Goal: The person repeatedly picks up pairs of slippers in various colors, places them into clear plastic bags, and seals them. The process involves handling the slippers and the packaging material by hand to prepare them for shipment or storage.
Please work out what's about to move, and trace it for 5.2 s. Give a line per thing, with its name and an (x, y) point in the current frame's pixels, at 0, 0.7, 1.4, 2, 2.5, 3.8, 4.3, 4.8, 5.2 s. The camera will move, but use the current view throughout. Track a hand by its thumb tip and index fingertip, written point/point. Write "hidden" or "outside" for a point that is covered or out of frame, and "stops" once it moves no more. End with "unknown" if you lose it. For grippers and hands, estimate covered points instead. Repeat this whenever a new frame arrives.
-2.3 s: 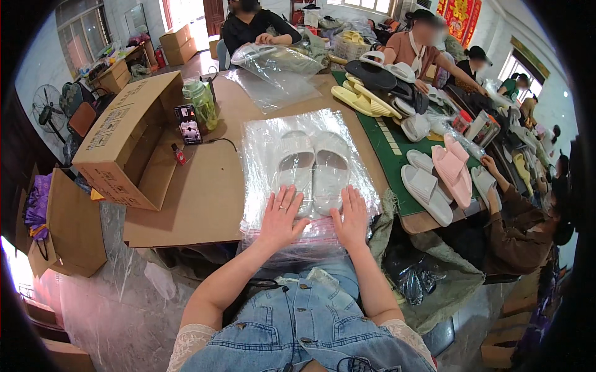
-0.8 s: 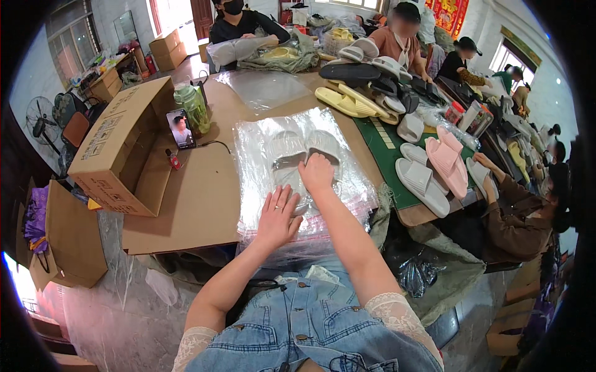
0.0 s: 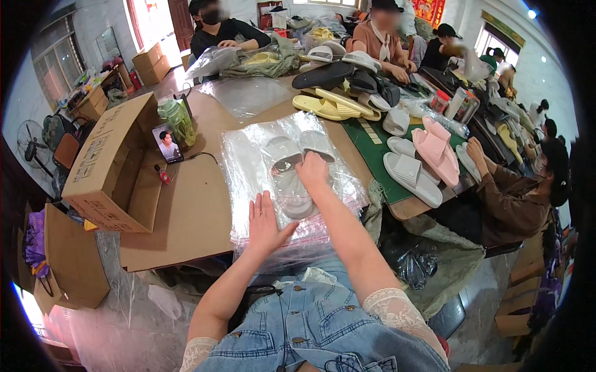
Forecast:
pair of white slippers in a clear plastic bag: (300, 171) (399, 260) hidden hidden hidden hidden hidden hidden hidden
pair of white slippers: (413, 172) (413, 172) (413, 172) (409, 170) (356, 145) (300, 180) (366, 190) (371, 209) (351, 221)
left hand: (296, 224)/(266, 193) (291, 225)/(266, 194) (290, 224)/(266, 194) (291, 224)/(267, 194) (292, 225)/(268, 196) (296, 224)/(269, 197) (296, 224)/(274, 197) (279, 222)/(278, 200) (277, 208)/(276, 200)
right hand: (298, 163)/(308, 161) (411, 256)/(414, 251) (379, 230)/(382, 226) (414, 178)/(420, 184) (343, 141)/(345, 143) (295, 170)/(306, 171) (370, 183)/(377, 192) (380, 204)/(379, 204) (362, 216)/(359, 207)

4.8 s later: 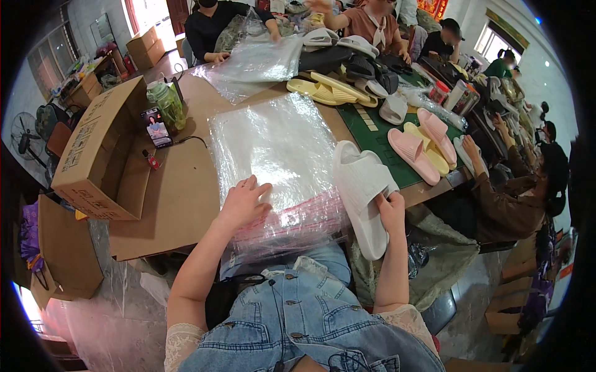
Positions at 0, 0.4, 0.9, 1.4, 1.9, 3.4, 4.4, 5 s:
pair of white slippers: (365, 197) (345, 209) (322, 221) (289, 191) (279, 155) (283, 162) stops
left hand: (269, 208)/(268, 185) (267, 194)/(267, 185) (267, 186)/(272, 173) (291, 203)/(302, 186) (261, 197)/(276, 184) (222, 225)/(237, 209) (237, 198)/(239, 211) (239, 199)/(240, 212)
right hand: (374, 193)/(373, 193) (355, 204)/(353, 195) (323, 221)/(335, 221) (295, 194)/(302, 192) (274, 139)/(285, 147) (352, 206)/(334, 196) (340, 181)/(346, 178) (283, 211)/(291, 182)

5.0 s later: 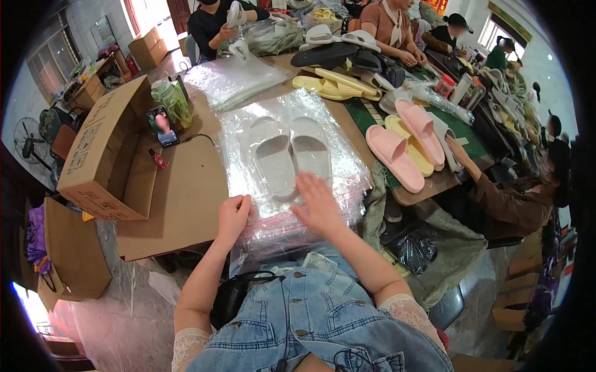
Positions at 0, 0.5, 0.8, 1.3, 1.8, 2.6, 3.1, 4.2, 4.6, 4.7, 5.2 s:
pair of white slippers: (292, 158) (292, 158) (289, 157) (290, 156) (286, 155) (288, 158) (351, 223) (390, 233) hidden hidden hidden
clear plastic zip bag: (292, 153) (290, 152) (289, 152) (291, 152) (289, 153) (287, 155) (351, 225) (390, 233) hidden hidden hidden
left hand: (248, 197)/(249, 209) (248, 197)/(248, 210) (250, 198)/(251, 210) (250, 182)/(245, 187) (261, 165)/(257, 154) (259, 163)/(251, 152) (258, 164)/(257, 160) stops
right hand: (293, 208)/(300, 178) (319, 172)/(327, 157) (283, 157)/(302, 153) (284, 149)/(295, 151) (284, 144)/(293, 150) (291, 149)/(301, 155) (362, 222)/(371, 227) (380, 223)/(386, 218) (394, 185)/(397, 181) (406, 162)/(416, 151) (401, 139)/(404, 131)

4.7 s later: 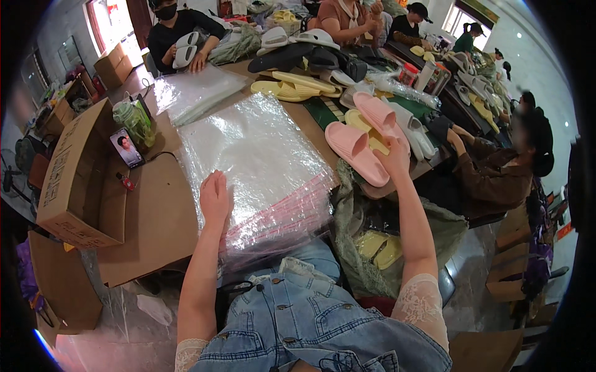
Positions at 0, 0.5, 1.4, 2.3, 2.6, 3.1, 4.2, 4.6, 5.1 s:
pair of pink slippers: (370, 139) (362, 138) (272, 173) (274, 173) (272, 174) (273, 168) (327, 207) (295, 225) (294, 214)
left hand: (221, 178)/(219, 174) (225, 178)/(222, 173) (228, 180)/(223, 173) (228, 182)/(222, 173) (236, 186)/(229, 172) (263, 219)/(238, 179) (240, 195)/(242, 191) (235, 188)/(239, 178) (262, 204)/(264, 186)
right hand: (372, 155)/(382, 143) (366, 132)/(368, 124) (271, 171)/(276, 155) (274, 169)/(278, 160) (270, 166)/(278, 160) (277, 159)/(282, 160) (335, 204)/(329, 195) (305, 224)/(303, 220) (296, 210)/(299, 208)

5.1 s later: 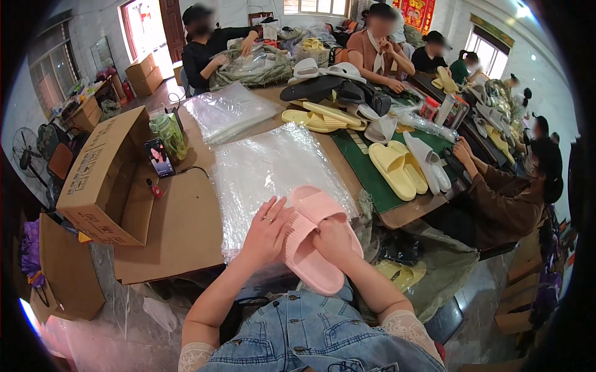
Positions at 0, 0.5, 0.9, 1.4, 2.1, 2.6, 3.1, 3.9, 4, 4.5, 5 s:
pair of pink slippers: (317, 237) (287, 217) (290, 206) (283, 181) (280, 187) stops
left hand: (287, 225)/(291, 209) (279, 229)/(287, 213) (287, 236)/(298, 222) (261, 232)/(273, 220) (236, 258)/(239, 224) (247, 259)/(253, 249) (243, 233)/(243, 237) (243, 221)/(242, 231) (245, 222)/(243, 233) (280, 224)/(275, 202) (266, 225)/(252, 202)
right hand: (317, 235)/(320, 233) (291, 216)/(294, 214) (290, 205)/(296, 205) (278, 174)/(287, 177) (355, 223)/(354, 206) (337, 231)/(335, 224) (337, 208)/(337, 212) (269, 236)/(265, 215) (269, 232)/(271, 209) (278, 229)/(279, 207) (300, 217)/(311, 197)

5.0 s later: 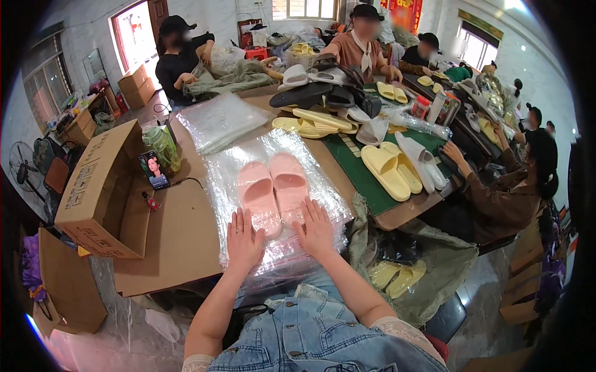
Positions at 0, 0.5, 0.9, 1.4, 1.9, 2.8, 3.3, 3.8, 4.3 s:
right hand: (295, 224)/(305, 203) (262, 241)/(269, 213) (295, 219)/(307, 196) (284, 229)/(292, 205) (258, 250)/(261, 223) (267, 202)/(282, 193) (268, 189)/(276, 189) (267, 188)/(281, 186) (277, 184)/(284, 186)

